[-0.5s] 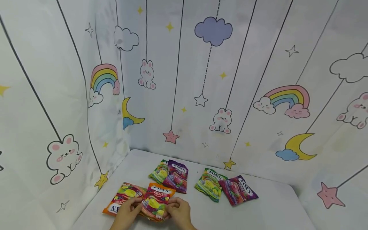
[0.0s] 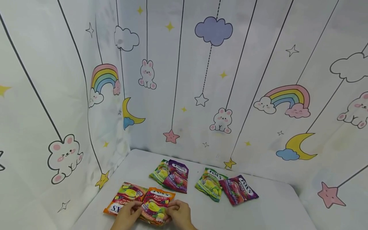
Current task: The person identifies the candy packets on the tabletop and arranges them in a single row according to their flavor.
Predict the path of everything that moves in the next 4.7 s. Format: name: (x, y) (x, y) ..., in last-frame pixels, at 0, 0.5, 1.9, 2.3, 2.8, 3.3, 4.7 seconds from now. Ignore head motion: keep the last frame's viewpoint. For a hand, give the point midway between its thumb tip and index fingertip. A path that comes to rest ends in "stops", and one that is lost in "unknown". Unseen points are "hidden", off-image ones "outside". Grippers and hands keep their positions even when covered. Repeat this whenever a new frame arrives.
left hand: (144, 208) (143, 211) (143, 212) (143, 210) (145, 204) (147, 200) (160, 184)
right hand: (166, 210) (166, 213) (168, 214) (172, 208) (176, 203) (181, 197) (188, 180)

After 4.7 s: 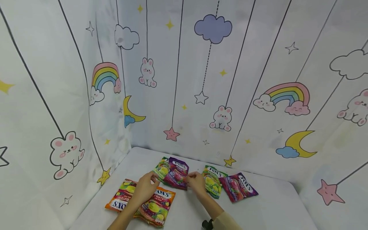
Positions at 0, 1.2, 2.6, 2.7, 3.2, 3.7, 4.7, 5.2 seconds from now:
right hand: (188, 177) (191, 172) stops

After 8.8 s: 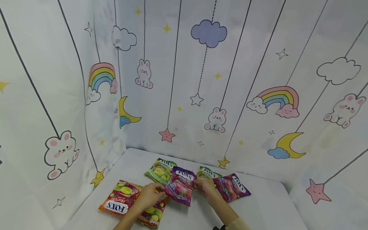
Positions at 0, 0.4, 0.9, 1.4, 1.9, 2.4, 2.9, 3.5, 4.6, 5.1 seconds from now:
purple Fox's Berries candy packet: (181, 185) (182, 188) (183, 193) (184, 198) (184, 201) (183, 205) (181, 208) (179, 210) (178, 212) (179, 213)
left hand: (167, 194) (168, 198) (169, 202) (169, 208) (169, 212) (166, 217) (165, 222) (163, 225) (163, 228) (162, 223)
right hand: (195, 182) (197, 183) (198, 187) (199, 192) (199, 195) (198, 199) (197, 202) (195, 204) stops

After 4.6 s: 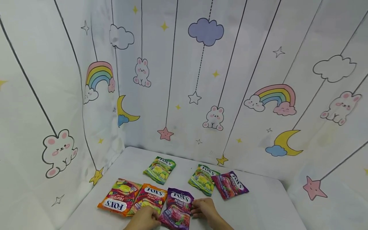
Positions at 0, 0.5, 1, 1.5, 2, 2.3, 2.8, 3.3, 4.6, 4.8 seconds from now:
left hand: (162, 225) (161, 220) (162, 213) (164, 203) (171, 198) (176, 196) (187, 193) (197, 190) (208, 184) (210, 185)
right hand: (193, 204) (195, 205) (198, 203) (203, 201) (210, 197) (215, 195) (225, 194) (232, 195) (244, 196) (246, 195)

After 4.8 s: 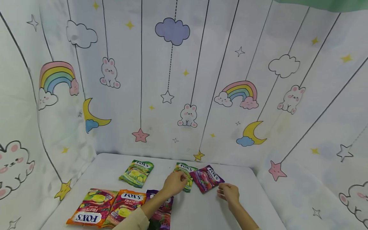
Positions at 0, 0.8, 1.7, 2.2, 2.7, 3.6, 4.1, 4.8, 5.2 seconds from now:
left hand: (188, 181) (191, 175) (194, 173) (194, 174) (196, 176) (194, 176) (194, 176) (195, 175) (196, 174)
right hand: (222, 186) (226, 183) (226, 181) (226, 183) (225, 183) (223, 184) (223, 182) (224, 180) (224, 177)

